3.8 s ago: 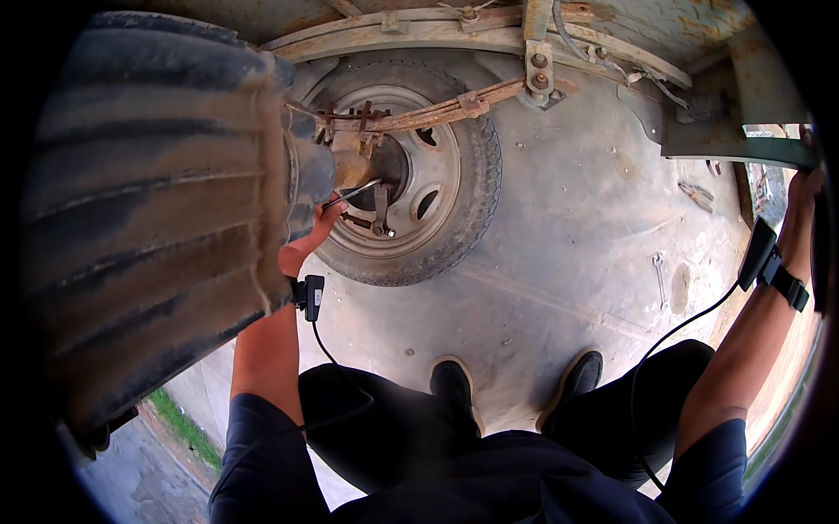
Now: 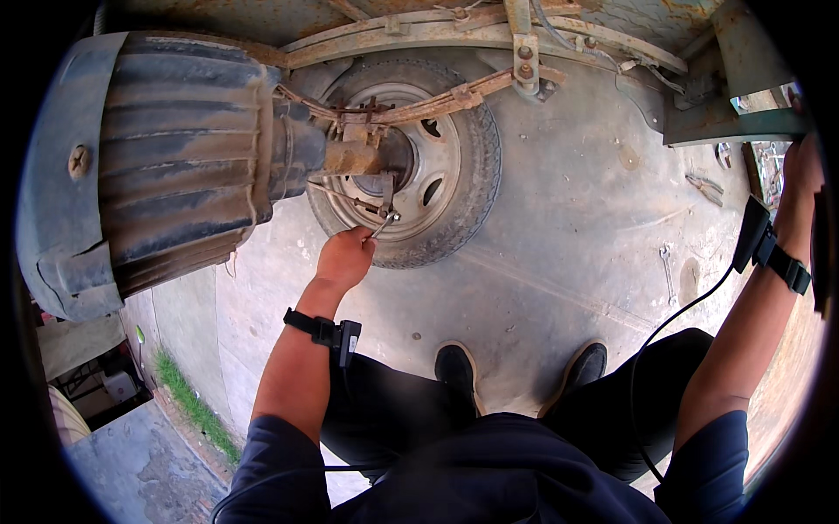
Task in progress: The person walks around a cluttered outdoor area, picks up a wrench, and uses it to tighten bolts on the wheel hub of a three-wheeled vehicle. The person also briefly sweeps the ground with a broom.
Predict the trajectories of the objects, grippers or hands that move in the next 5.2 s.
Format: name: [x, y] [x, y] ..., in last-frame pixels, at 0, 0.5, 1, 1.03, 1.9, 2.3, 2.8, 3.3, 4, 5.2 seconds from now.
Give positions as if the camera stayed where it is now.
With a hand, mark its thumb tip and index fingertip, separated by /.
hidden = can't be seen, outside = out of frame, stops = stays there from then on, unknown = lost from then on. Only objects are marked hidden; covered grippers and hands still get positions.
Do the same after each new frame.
silver open-end wrench: [379, 229] [372, 225] [330, 259] [324, 260] [322, 403] [323, 402] [325, 400] [335, 339] [395, 234] [391, 234]
left hand: [372, 241]/[369, 240] [361, 234]/[359, 230] [318, 270]/[321, 270] [314, 271]/[318, 272] [319, 419]/[325, 415] [319, 418]/[326, 414] [321, 416]/[328, 411] [334, 353]/[340, 352] [395, 259]/[386, 254] [388, 260]/[379, 253]

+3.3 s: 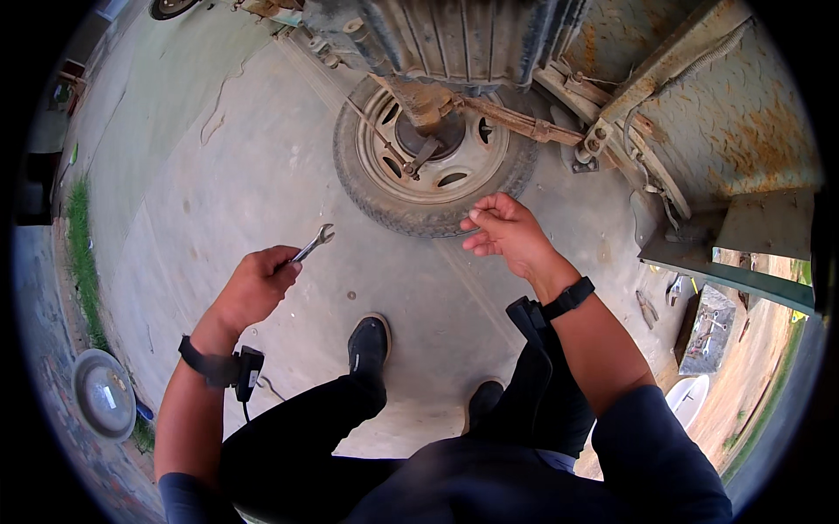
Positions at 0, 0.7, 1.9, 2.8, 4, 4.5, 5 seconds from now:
silver open-end wrench: [305, 250] [399, 194] [398, 192] [399, 169] [391, 194] [433, 152] [425, 201]
left hand: [298, 264]/[300, 266] [386, 215]/[380, 206] [381, 211]/[376, 201] [395, 173]/[395, 165] [374, 219]/[382, 195] [438, 161]/[432, 157] [434, 210]/[422, 215]
right hand: [476, 210]/[475, 209] [572, 258]/[564, 256] [565, 268]/[555, 268] [564, 264]/[552, 266] [561, 264]/[547, 265] [551, 265]/[540, 265] [455, 284]/[455, 268]

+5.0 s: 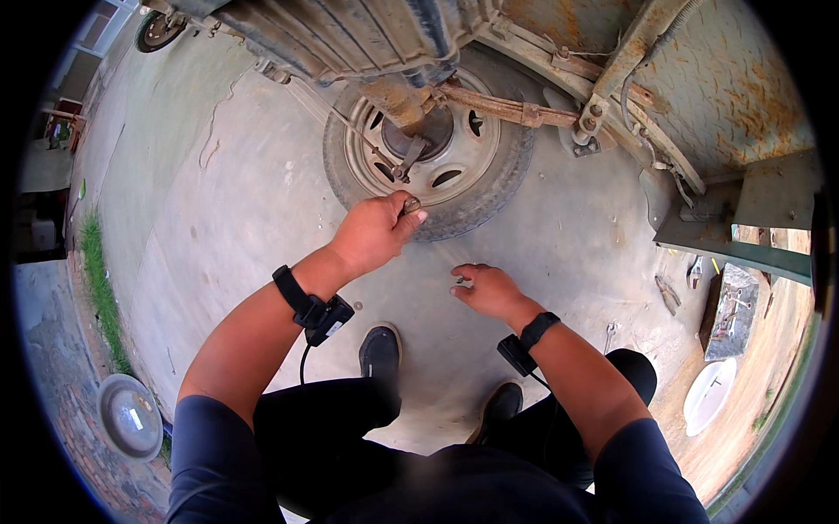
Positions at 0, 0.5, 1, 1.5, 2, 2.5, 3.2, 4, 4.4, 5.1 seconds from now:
silver open-end wrench: [409, 206] [374, 267] [455, 181] [434, 192] [443, 170] [454, 155] [432, 161] [439, 159] [429, 161] [400, 188]
small metal nut: [461, 280] [442, 279] [424, 278] stops
left hand: [418, 213]/[408, 220] [304, 319]/[301, 289] [180, 424]/[183, 400] [195, 404]/[193, 391] [202, 406]/[199, 393] [205, 406]/[201, 393] stops
right hand: [456, 287]/[456, 270] [366, 273]/[372, 270] [444, 182]/[446, 179] [422, 193]/[425, 180] [433, 167]/[434, 168] [453, 147]/[451, 157] [421, 162]/[426, 167] [431, 157]/[434, 161] [417, 166]/[422, 169] [399, 194]/[400, 183]

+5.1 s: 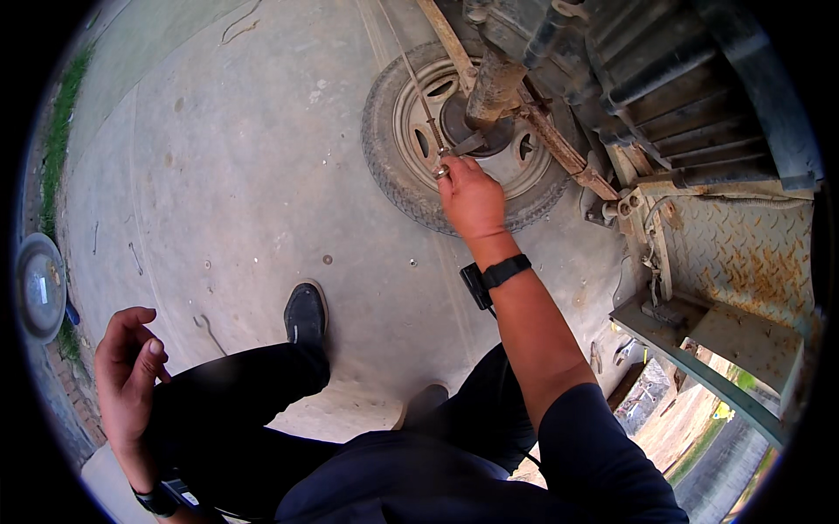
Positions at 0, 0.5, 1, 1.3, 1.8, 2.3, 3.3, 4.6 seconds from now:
silver open-end wrench: [443, 170] [473, 151] [497, 158] [482, 166] [488, 159] [480, 165] [485, 160] [475, 167]
right hand: [439, 175]/[445, 166] [461, 153]/[464, 156] [502, 150]/[495, 157] [466, 164]/[467, 166] [497, 150]/[491, 155] [469, 162]/[471, 163] [482, 153]/[480, 158] [459, 164]/[466, 163]

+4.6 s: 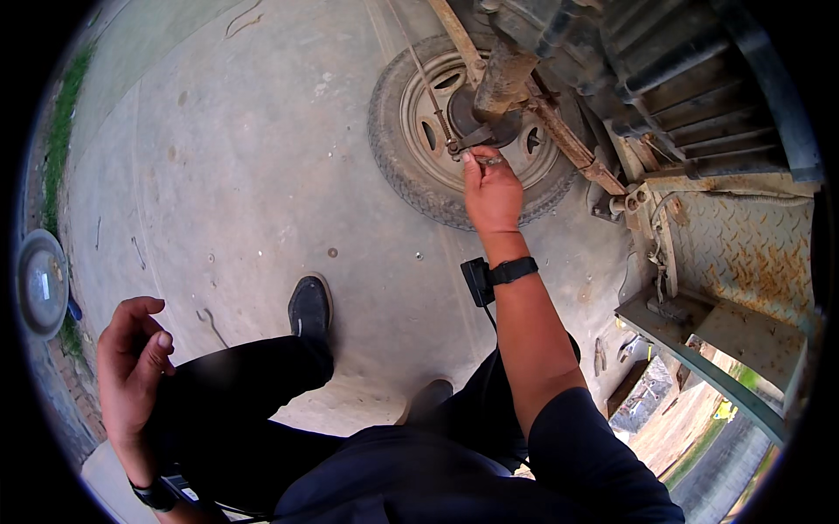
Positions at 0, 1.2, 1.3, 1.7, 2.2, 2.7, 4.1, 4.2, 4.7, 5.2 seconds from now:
silver open-end wrench: [482, 160] [502, 151] [501, 149] [490, 162] [468, 165] [475, 158] [484, 230] [472, 229] [447, 196] [476, 187]
left hand: [169, 329]/[161, 308] [170, 331]/[160, 310] [170, 331]/[160, 310] [172, 335]/[164, 311] [193, 302]/[185, 275] unknown
right hand: [467, 156]/[473, 155] [514, 143]/[507, 149] [513, 143]/[507, 149] [481, 158]/[479, 161] [461, 162]/[468, 161] [467, 158]/[473, 159] [468, 220]/[476, 198] [454, 226]/[469, 195] [427, 217]/[440, 191] [479, 208]/[478, 184]

